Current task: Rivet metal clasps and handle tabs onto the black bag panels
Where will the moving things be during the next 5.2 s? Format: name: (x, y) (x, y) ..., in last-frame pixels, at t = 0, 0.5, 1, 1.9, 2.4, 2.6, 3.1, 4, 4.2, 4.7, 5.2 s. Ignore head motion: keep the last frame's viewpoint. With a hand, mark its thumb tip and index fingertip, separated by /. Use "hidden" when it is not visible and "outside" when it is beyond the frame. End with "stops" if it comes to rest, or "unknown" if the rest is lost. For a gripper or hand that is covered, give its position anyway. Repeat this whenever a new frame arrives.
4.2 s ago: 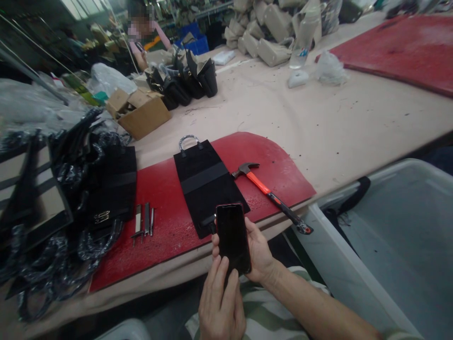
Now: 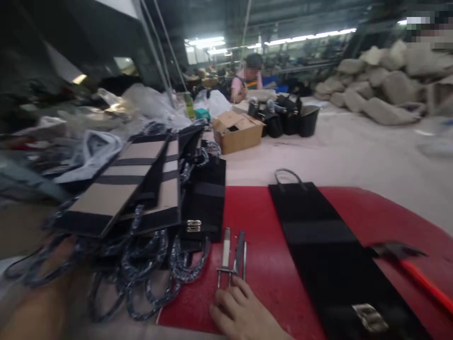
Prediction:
black bag panel with handles and clasp: (329, 250) (329, 250) (329, 250) (334, 252) (345, 263) (348, 265) (348, 265) (348, 265) (353, 267) (349, 263) (343, 257)
claw hammer with orange and black handle: (433, 291) (433, 291) (433, 291) (433, 291) (433, 291) (433, 291) outside outside stops
right hand: (220, 325)/(211, 308) outside/(219, 323) outside outside/(376, 315) outside/(401, 334) outside/(439, 326) outside outside/(438, 321) outside/(403, 324) outside/(401, 320) outside/(400, 317)

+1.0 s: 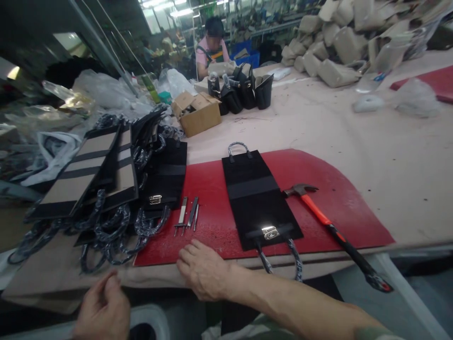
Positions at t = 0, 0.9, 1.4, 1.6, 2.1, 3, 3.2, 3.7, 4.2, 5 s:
two-pronged metal punch: (182, 215) (182, 215) (182, 215) (182, 215) (182, 215) (182, 215) (182, 215) (182, 215) (182, 208) (218, 223)
left hand: (114, 283)/(112, 273) (188, 220)/(184, 218) (189, 221)/(185, 220) (190, 221)/(185, 220) (191, 223)/(187, 220) (254, 245)/(249, 228) (242, 238)/(238, 226) (196, 217)/(189, 215) (187, 217)/(181, 218) (230, 226)/(227, 222)
right hand: (187, 285)/(182, 265) (275, 244)/(270, 225) (285, 247)/(278, 231) (299, 237)/(298, 221) (334, 225)/(328, 217) (305, 233)/(302, 220) (287, 242)/(285, 227) stops

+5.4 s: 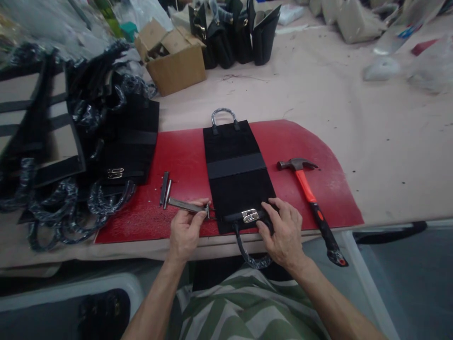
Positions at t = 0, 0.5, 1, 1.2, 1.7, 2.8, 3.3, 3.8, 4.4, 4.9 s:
claw hammer with orange and black handle: (314, 204) (314, 204) (314, 204) (314, 204) (314, 204) (314, 204) (314, 204) (314, 204) (314, 203) (343, 213)
two-pronged metal punch: (188, 206) (208, 203) (216, 205) (219, 207) (224, 211) (206, 225) (209, 221) (222, 226) (223, 233) (222, 231)
left hand: (203, 211)/(203, 204) (211, 217)/(210, 212) (216, 217)/(217, 212) (218, 217)/(219, 214) (220, 216)/(221, 212) (217, 217)/(219, 213) (218, 215)/(220, 211) (222, 218)/(226, 213) (225, 220)/(229, 215) (227, 219)/(232, 213)
right hand: (261, 219)/(263, 204) (260, 220)/(262, 204) (260, 220)/(263, 204) (260, 220)/(262, 204) (261, 221)/(262, 204) (240, 237)/(227, 227) (240, 239)/(227, 226) (235, 243)/(228, 225) (308, 212)/(312, 203) (330, 209)/(322, 222)

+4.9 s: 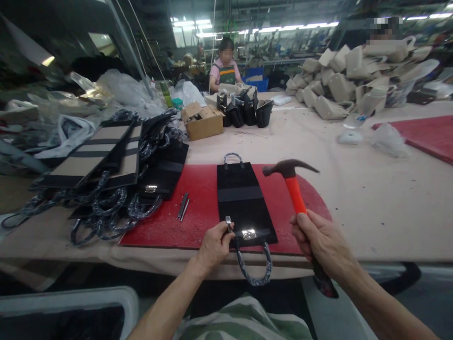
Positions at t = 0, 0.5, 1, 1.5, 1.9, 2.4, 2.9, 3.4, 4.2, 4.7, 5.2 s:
claw hammer with orange and black handle: (303, 219) (305, 230) (307, 238) (311, 239) stops
two-pronged metal punch: (229, 223) (229, 223) (229, 225) (228, 230) (219, 225) (219, 219) (244, 216) (251, 218) (256, 218) (255, 219) (259, 222)
left hand: (230, 233)/(234, 228) (230, 234)/(234, 229) (230, 234)/(233, 229) (229, 234)/(231, 231) (224, 232)/(226, 229) (227, 225)/(227, 223) (251, 224)/(250, 222) (254, 228)/(256, 225) (257, 230)/(260, 228) (256, 231)/(260, 228) (260, 233)/(263, 231)

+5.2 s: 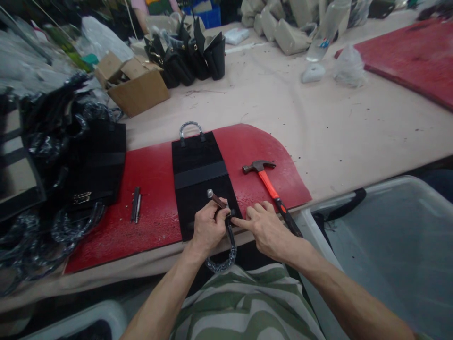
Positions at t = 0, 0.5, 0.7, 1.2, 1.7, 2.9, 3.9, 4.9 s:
two-pronged metal punch: (217, 200) (224, 207) (227, 207) (232, 205) (230, 202) (192, 193) (118, 217) (118, 217)
left hand: (225, 208)/(229, 205) (228, 212)/(232, 206) (230, 213)/(233, 206) (231, 213)/(235, 210) (230, 213)/(234, 210) (203, 195)/(206, 195) (196, 225)/(198, 225) (187, 236)/(199, 228)
right hand: (255, 230)/(232, 221) (255, 221)/(245, 217) (274, 211)/(273, 201) (276, 184)/(277, 196) (398, 215)/(377, 233) (240, 219)/(234, 206) (231, 217)/(225, 213) (237, 219)/(227, 225)

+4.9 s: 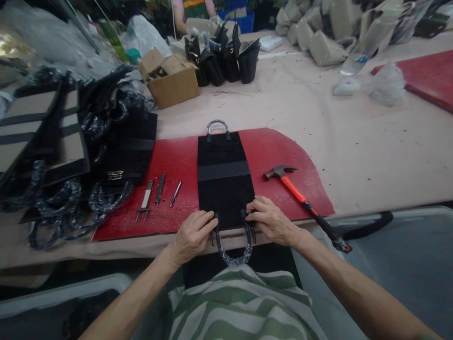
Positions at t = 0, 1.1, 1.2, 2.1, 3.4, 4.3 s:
dark flat metal chisel: (160, 188) (160, 188) (160, 188) (156, 181) (221, 206) (220, 202)
left hand: (207, 227)/(219, 222) (175, 195)/(179, 192) (168, 190)/(171, 189) (162, 186)/(158, 190) (225, 209)/(227, 205) (226, 207)/(229, 205)
right hand: (258, 219)/(247, 223) (246, 219)/(242, 207) (245, 218)/(242, 206) (246, 220)/(242, 207) (245, 221)/(241, 207) (252, 217)/(249, 206)

